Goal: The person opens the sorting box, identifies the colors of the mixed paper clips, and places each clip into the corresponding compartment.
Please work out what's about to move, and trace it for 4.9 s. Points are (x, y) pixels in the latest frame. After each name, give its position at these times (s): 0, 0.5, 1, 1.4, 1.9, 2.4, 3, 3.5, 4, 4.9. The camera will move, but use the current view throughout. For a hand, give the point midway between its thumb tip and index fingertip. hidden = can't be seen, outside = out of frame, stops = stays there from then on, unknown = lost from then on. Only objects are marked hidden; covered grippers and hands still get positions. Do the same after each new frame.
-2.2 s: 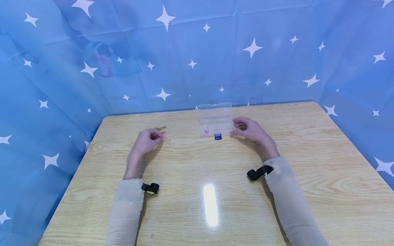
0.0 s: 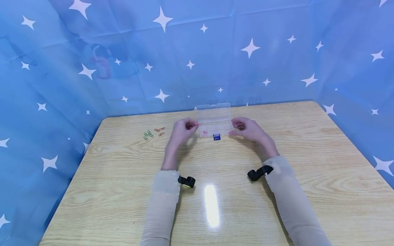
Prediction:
pink paper clip: (199, 124) (203, 128) (205, 131) (205, 132) (205, 132) (205, 132) hidden hidden hidden hidden
left hand: (203, 126) (206, 129) (207, 130) (206, 129) (199, 129) (191, 130) (179, 129) (170, 130) (164, 132) (166, 133)

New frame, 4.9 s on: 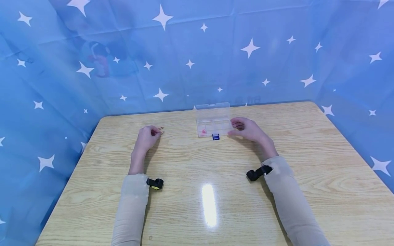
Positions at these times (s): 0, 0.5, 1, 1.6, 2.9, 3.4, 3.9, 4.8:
red paper clip: (162, 133) (169, 130) (181, 128) (193, 126) (211, 126) (210, 131) stops
left hand: (165, 133) (172, 130) (183, 129) (196, 128) (213, 128) (213, 128) (210, 126) (193, 127)

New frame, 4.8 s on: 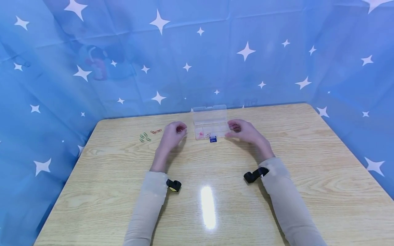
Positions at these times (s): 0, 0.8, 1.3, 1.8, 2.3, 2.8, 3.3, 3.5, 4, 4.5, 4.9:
red paper clip: (159, 131) (159, 131) (159, 131) (159, 131) (160, 130) (163, 132) (166, 130) (169, 129) (177, 128) (186, 127) (195, 126)
left hand: (191, 129) (173, 129) (165, 129) (163, 130) (164, 131) (165, 131) (169, 131) (172, 130) (180, 130) (188, 129) (197, 128)

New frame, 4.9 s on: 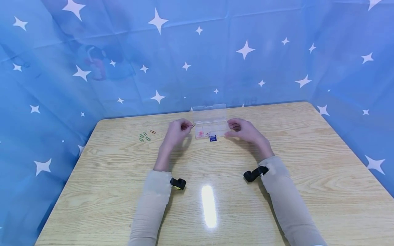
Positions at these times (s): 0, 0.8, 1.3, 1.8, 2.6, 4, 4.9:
red paper clip: (194, 125) (209, 127) (209, 129) (208, 133) stops
left hand: (196, 127) (211, 128) (212, 130) (211, 129) (199, 128) (166, 128) (158, 131)

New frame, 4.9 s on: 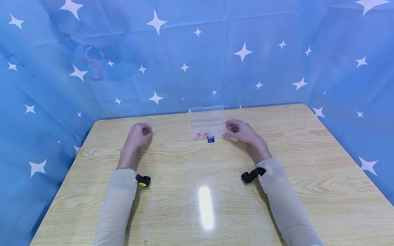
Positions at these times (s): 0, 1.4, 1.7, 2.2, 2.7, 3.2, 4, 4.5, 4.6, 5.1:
red paper clip: (151, 133) (151, 134) (152, 133) (158, 131) (167, 128) (180, 127) (197, 125) (204, 125) (205, 126) (206, 131)
left hand: (156, 132) (154, 134) (155, 133) (161, 132) (170, 130) (184, 128) (199, 127) (206, 127) stops

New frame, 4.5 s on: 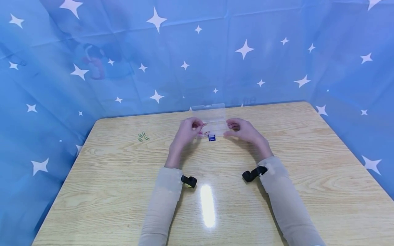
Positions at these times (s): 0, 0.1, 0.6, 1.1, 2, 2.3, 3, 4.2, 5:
red paper clip: (205, 124) (206, 124) (207, 129) (207, 133) stops
left hand: (207, 126) (208, 127) (209, 129) (210, 129) (195, 129) (188, 129) (170, 132) (150, 138) (149, 138)

